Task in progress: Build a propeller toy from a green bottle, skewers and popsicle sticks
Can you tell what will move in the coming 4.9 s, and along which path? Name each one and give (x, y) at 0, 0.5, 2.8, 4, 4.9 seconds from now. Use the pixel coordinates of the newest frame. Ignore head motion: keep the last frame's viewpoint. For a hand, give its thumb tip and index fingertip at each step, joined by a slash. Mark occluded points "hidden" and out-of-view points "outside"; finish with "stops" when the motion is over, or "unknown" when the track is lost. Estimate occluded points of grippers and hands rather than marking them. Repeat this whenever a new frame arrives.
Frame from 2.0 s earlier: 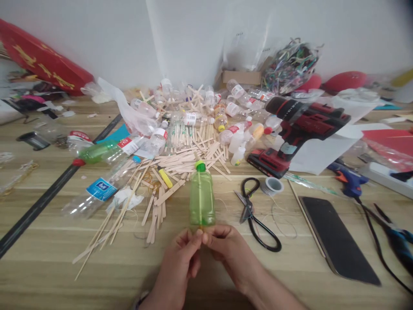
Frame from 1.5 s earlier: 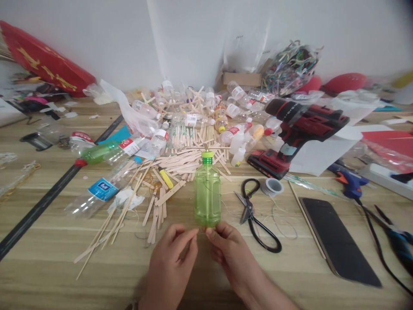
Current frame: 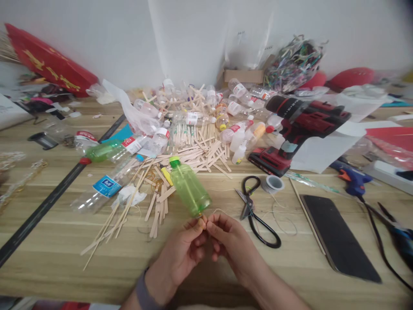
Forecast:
small green bottle with skewer: (190, 188) (188, 188) (168, 192) (151, 187) (151, 187)
thin string: (218, 211) (225, 226) (254, 217) (231, 236) (218, 221)
left hand: (209, 221)/(208, 225) (209, 222)/(208, 229) (175, 221)/(167, 220) (230, 240)/(235, 247) (222, 204)/(213, 221)
right hand: (203, 221)/(204, 228) (200, 225)/(202, 238) (273, 224)/(272, 234) (230, 244)/(228, 254) (226, 231)/(219, 240)

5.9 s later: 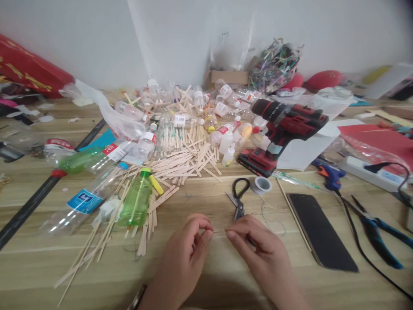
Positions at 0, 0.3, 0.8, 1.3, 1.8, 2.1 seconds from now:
thin string: (219, 231) (220, 239) (213, 225) (214, 217) stops
yellow-green plastic ring: hidden hidden hidden (237, 195) (235, 222) (234, 243)
black-handled scissors: (239, 208) (239, 208) (239, 208) (243, 237) (242, 241) (242, 231)
left hand: (212, 230)/(213, 232) (218, 237)/(222, 236) (213, 230)/(213, 241) (206, 220)/(209, 228) stops
right hand: (228, 231)/(225, 240) (223, 241)/(216, 247) (243, 182)/(237, 182) (249, 197)/(245, 201) (244, 214)/(240, 217) (251, 261)/(239, 259)

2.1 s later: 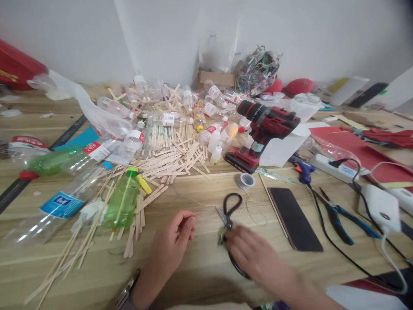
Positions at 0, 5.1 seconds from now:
thin string: (200, 212) (188, 246)
yellow-green plastic ring: (221, 236) (213, 235)
right hand: (236, 251)/(226, 251) (216, 252)/(205, 255)

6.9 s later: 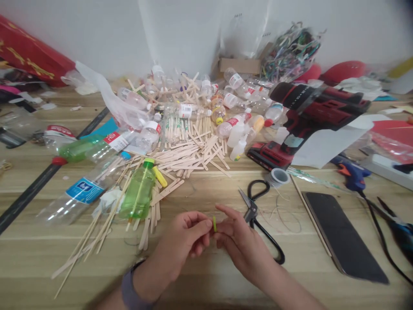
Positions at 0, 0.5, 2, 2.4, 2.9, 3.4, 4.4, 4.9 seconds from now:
thin string: (208, 215) (205, 215) (199, 229) (205, 232) (214, 238) (221, 234) (214, 225) (188, 221)
yellow-green plastic ring: (214, 224) (214, 221) (230, 250) (231, 249) (218, 224) (218, 225) (214, 219) (217, 223)
left hand: (217, 221)/(211, 232) (219, 224)/(210, 232) (223, 257)/(228, 247) (222, 247)/(222, 254) (222, 234)/(211, 234) (222, 232)/(217, 233) (214, 221)/(212, 229) (213, 235)/(223, 240)
right hand: (223, 231)/(213, 207) (222, 228)/(216, 228) (216, 224)/(222, 229) (216, 226)/(220, 230) (221, 236)/(219, 238) (229, 240)/(226, 246) (223, 242)/(219, 252) (223, 235)/(219, 240)

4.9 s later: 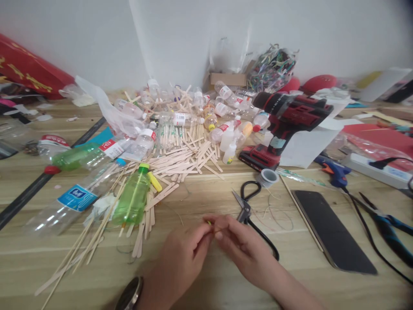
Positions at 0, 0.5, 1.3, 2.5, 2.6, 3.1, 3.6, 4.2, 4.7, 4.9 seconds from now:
thin string: (182, 221) (193, 228) (212, 239) (214, 242) (214, 244) (212, 239) (216, 235) (218, 242) (216, 238) (215, 234)
yellow-green plastic ring: (210, 223) hidden hidden hidden hidden hidden (228, 242) (223, 241) (221, 234) (222, 240)
left hand: (207, 235)/(217, 240) (211, 225)/(213, 235) (210, 241)/(211, 249) (207, 246)/(212, 252) (212, 249)/(213, 254) (218, 239)/(207, 240) (212, 235)/(211, 242) (210, 240)/(216, 248) (209, 237)/(214, 244) (209, 235)/(212, 239)
right hand: (216, 233)/(212, 239) (212, 229)/(207, 233) (221, 243)/(214, 254) (220, 242)/(219, 250) (219, 241)/(218, 249) (220, 241)/(213, 243) (232, 219)/(230, 229) (232, 224)/(232, 240) (230, 223)/(230, 236) (230, 219)/(229, 231)

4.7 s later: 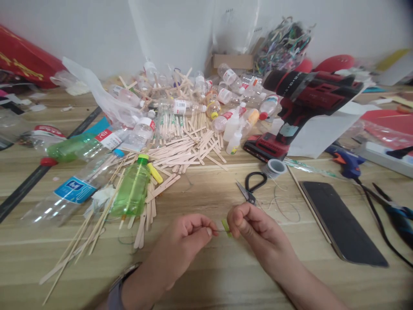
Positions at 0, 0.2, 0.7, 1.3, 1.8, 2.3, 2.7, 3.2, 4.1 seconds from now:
left hand: (213, 230)/(217, 236) (212, 228)/(216, 231) (226, 244)/(223, 226) (225, 243)/(218, 235) (213, 229)/(215, 227) (207, 224)/(213, 234) (212, 224)/(215, 232) (213, 230)/(212, 234) (210, 230)/(219, 231)
right hand: (235, 217)/(235, 230) (236, 213)/(235, 225) (231, 221)/(230, 231) (229, 225)/(228, 237) (241, 214)/(240, 227) (242, 214)/(240, 227) (242, 209)/(240, 219) (239, 211)/(236, 218) (226, 223)/(218, 222)

